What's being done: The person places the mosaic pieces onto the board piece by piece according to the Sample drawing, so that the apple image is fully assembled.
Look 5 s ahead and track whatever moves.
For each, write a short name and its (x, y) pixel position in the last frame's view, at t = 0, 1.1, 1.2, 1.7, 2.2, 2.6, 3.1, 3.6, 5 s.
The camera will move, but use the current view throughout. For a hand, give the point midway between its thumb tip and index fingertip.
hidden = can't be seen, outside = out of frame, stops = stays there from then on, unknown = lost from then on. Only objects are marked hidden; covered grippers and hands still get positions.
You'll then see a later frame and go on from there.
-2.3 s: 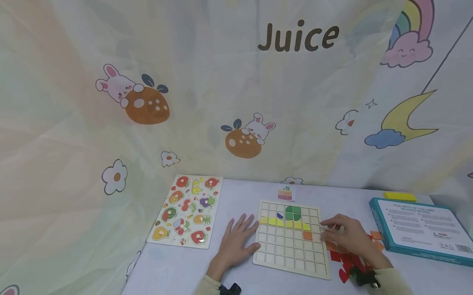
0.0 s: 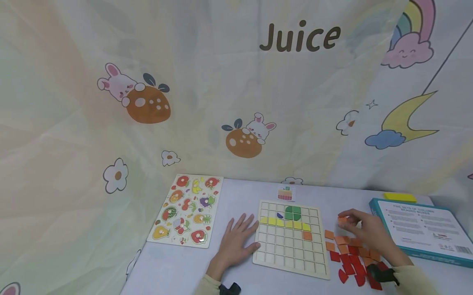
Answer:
orange square tile: (343, 220) (309, 244) stops
orange square tile: (377, 246) (377, 246) (377, 246) (377, 246) (376, 247) (375, 247) (375, 247) (375, 249) (305, 234)
right hand: (342, 223) (311, 246) (310, 247) (311, 247) (337, 237) (373, 246) (375, 256) (373, 258) (306, 235)

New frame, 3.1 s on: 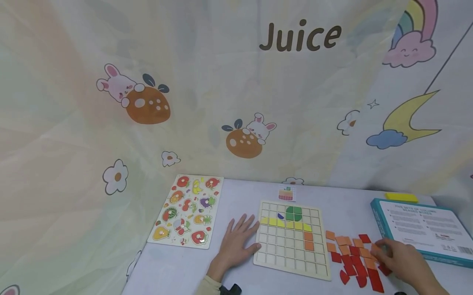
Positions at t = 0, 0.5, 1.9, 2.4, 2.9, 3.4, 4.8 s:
orange square tile: (376, 248) (377, 250) (305, 235) (301, 234) stops
right hand: (376, 257) (375, 259) (307, 236) (302, 237) (303, 236) (301, 237) (360, 244)

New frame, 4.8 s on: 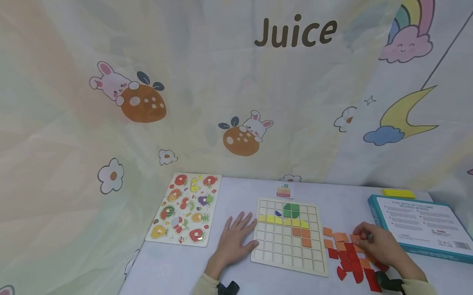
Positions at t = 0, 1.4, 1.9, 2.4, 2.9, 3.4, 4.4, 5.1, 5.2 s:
orange square tile: (356, 238) (314, 228) (303, 236) (299, 240) stops
right hand: (357, 241) (318, 228) (306, 237) (302, 242) (300, 242) (300, 241) (342, 238) stops

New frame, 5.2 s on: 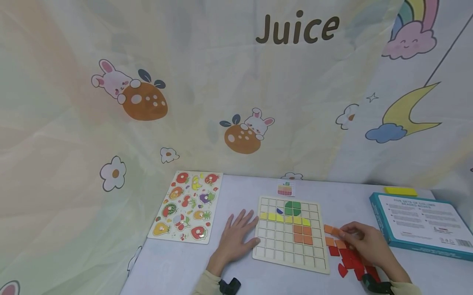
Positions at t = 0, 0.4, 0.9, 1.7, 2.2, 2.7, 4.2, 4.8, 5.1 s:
orange square tile: (338, 233) (330, 227) (312, 225) (290, 226) stops
orange square tile: (329, 229) (329, 229) (329, 229) (329, 229) (329, 229) (329, 229) (329, 229) (329, 228) (320, 222)
right hand: (342, 234) (331, 224) (314, 226) (292, 228) (291, 229) (292, 229) (335, 231) (333, 228) (320, 220)

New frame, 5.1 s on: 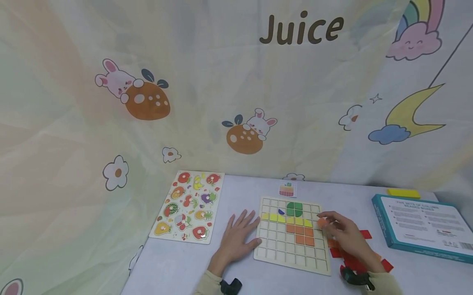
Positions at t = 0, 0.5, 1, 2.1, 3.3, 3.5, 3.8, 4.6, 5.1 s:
orange square tile: (322, 224) (295, 234) (291, 237) stops
orange square tile: (346, 235) (346, 235) (346, 235) (346, 235) (346, 235) (344, 228) (326, 221) (284, 225) (282, 226)
right hand: (322, 221) (296, 235) (291, 237) (294, 236) (345, 234) (342, 225) (328, 222) (285, 227) (284, 229)

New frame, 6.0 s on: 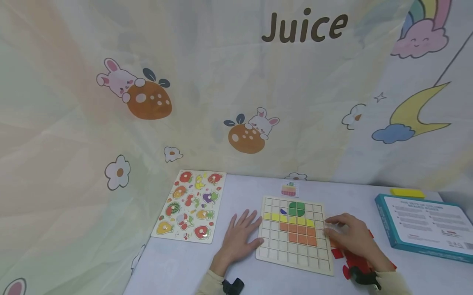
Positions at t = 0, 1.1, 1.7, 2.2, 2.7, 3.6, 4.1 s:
orange square tile: hidden (336, 227) (300, 226) (284, 235) stops
right hand: (326, 229) (335, 224) (302, 228) (284, 237) (285, 236) (343, 241) (346, 246)

